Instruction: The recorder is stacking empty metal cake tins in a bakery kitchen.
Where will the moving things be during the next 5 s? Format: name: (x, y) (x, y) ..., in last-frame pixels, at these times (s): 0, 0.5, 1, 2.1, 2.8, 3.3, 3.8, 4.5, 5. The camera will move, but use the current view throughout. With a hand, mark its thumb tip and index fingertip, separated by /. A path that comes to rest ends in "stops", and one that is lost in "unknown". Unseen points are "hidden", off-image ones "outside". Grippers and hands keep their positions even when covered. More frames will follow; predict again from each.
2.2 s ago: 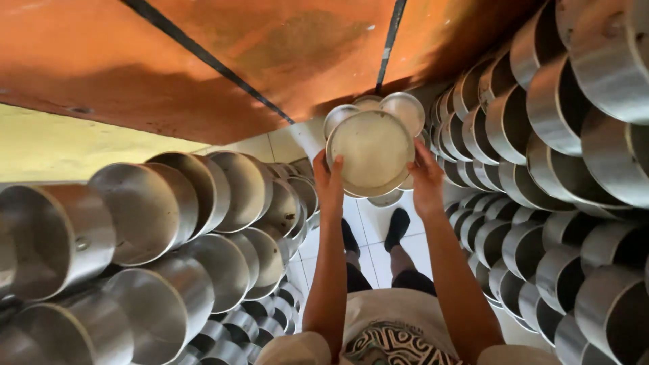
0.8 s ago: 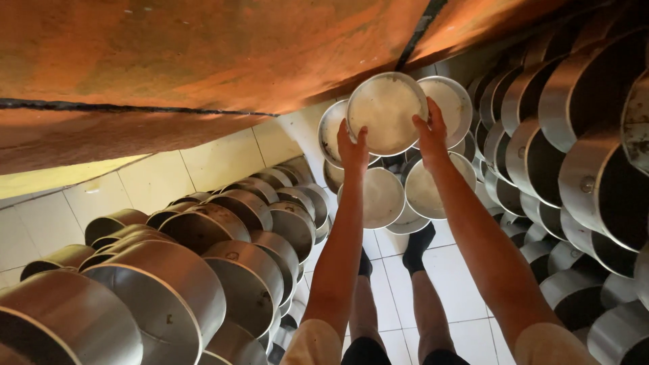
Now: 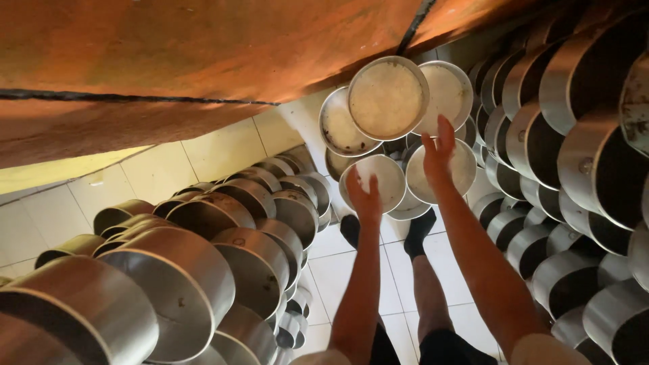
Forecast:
left hand: (374, 178)/(355, 167) (383, 276)/(365, 257) (346, 347)/(333, 329) outside outside outside outside outside outside
right hand: (425, 138)/(442, 117) (419, 241)/(428, 225) (482, 297)/(477, 291) (472, 336)/(458, 327) (415, 344)/(405, 321) (389, 307)/(384, 303) (282, 355)/(279, 348) outside outside

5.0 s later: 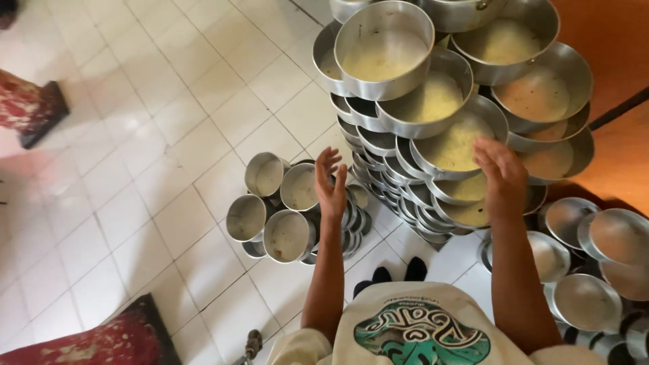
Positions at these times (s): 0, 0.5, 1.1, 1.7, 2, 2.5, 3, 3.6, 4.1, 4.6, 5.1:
round metal cake tin: (384, 49) (384, 49) (384, 49) (362, 38) (383, 39) (442, 45) (540, 66) outside outside outside outside
left hand: (343, 163)/(329, 146) (292, 110)/(281, 94) (300, 59)/(291, 44) (333, 62)/(318, 48) (345, 70)/(329, 50) (373, 85)/(362, 58) (437, 100)/(428, 66) (548, 150)/(551, 106) outside outside outside
right hand: (481, 154)/(477, 143) (402, 86)/(401, 67) (387, 46)/(419, 20) (399, 54)/(414, 30) (415, 65)/(436, 35) (463, 86)/(490, 54) (524, 123)/(563, 91) (647, 199)/outside outside outside outside

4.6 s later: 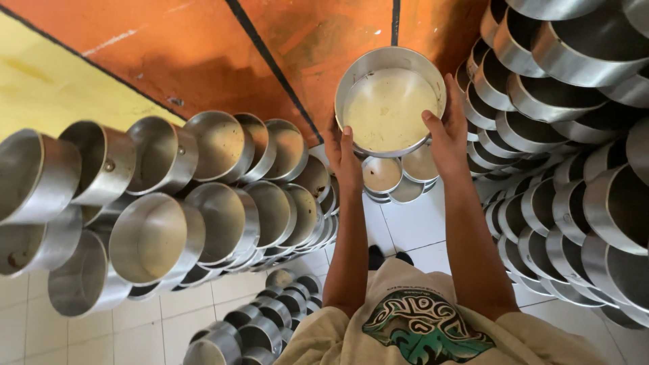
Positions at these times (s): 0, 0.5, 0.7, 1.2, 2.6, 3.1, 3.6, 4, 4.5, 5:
round metal cake tin: (390, 101) (409, 98) (417, 99) (444, 92) (424, 123) (426, 131) (431, 133) (432, 132) (431, 130) (412, 138)
left hand: (347, 129)/(335, 108) (369, 108)/(358, 91) (380, 104)/(370, 86) (413, 84)/(407, 73) (405, 107)/(399, 105) (415, 120)/(402, 113) (419, 119)/(408, 117) (419, 118)/(409, 115) (419, 117)/(409, 115) (414, 125)/(404, 124)
right hand: (426, 115)/(448, 77) (437, 108)/(462, 76) (444, 111)/(469, 78) (477, 96)/(497, 70) (442, 108)/(449, 97) (441, 115)/(446, 107) (442, 123)/(449, 115) (442, 123)/(450, 117) (440, 122)/(448, 117) (442, 136)/(452, 135)

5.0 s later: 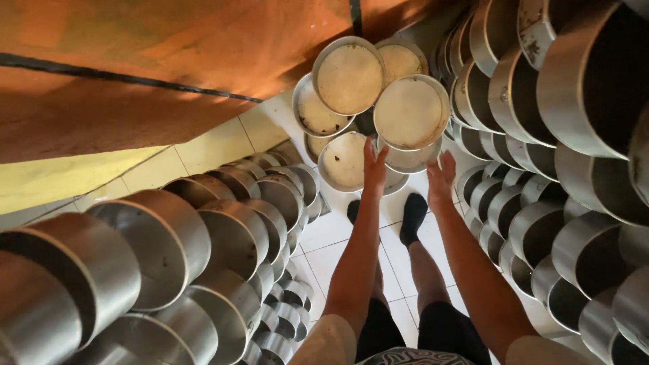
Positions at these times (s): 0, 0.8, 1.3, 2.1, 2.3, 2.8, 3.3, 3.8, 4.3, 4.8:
left hand: (386, 147)/(370, 136) (324, 232)/(317, 211) (281, 300)/(286, 266) (209, 341)/(228, 307) (200, 344)/(221, 312) (193, 364)/(215, 331) outside outside outside outside
right hand: (431, 163)/(448, 150) (448, 233)/(460, 212) (434, 283)/(433, 259) (352, 298)/(344, 276) (332, 304)/(323, 285) (300, 311)/(291, 295) (251, 344)/(242, 329) outside outside outside

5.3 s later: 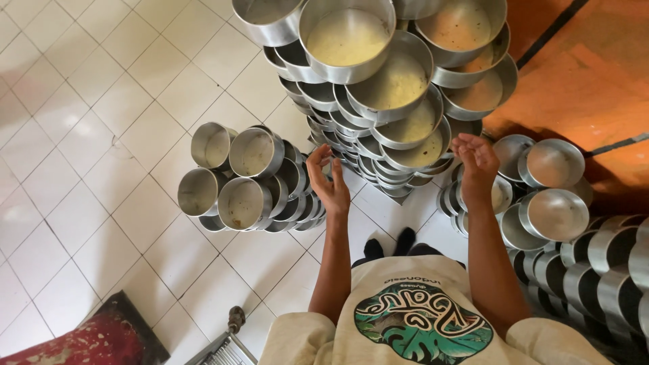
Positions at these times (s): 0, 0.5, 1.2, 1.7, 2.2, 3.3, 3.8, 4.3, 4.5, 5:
left hand: (335, 159)/(326, 147) (314, 151)/(305, 141) (317, 108)/(306, 96) (308, 13)/outside outside outside outside outside outside outside
right hand: (463, 145)/(462, 138) (467, 111)/(472, 100) (448, 76)/(453, 59) (443, 7)/outside outside outside outside outside outside outside

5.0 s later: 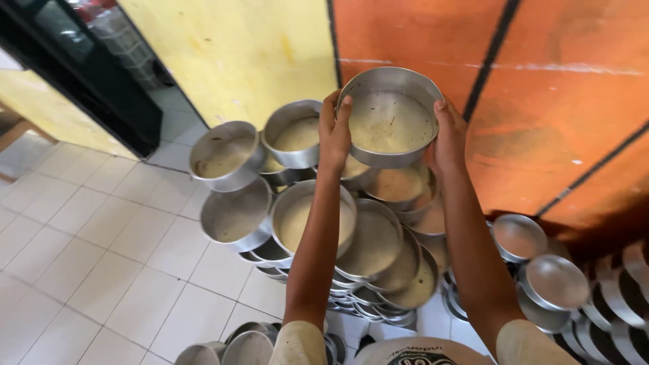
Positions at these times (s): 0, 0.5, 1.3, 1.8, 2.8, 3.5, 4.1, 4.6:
round metal cake tin: (390, 116) (498, 152) (577, 217) (592, 208) (602, 232) outside outside outside
left hand: (347, 99)/(342, 90) (444, 134)/(450, 124) (519, 196)/(523, 183) (544, 189)/(534, 167) (548, 200)/(553, 186) (620, 210)/(617, 192) (647, 217)/(643, 202) (610, 206)/(606, 194)
right hand: (440, 103)/(429, 95) (561, 152)/(548, 135) (645, 230)/(643, 214) outside outside outside outside outside

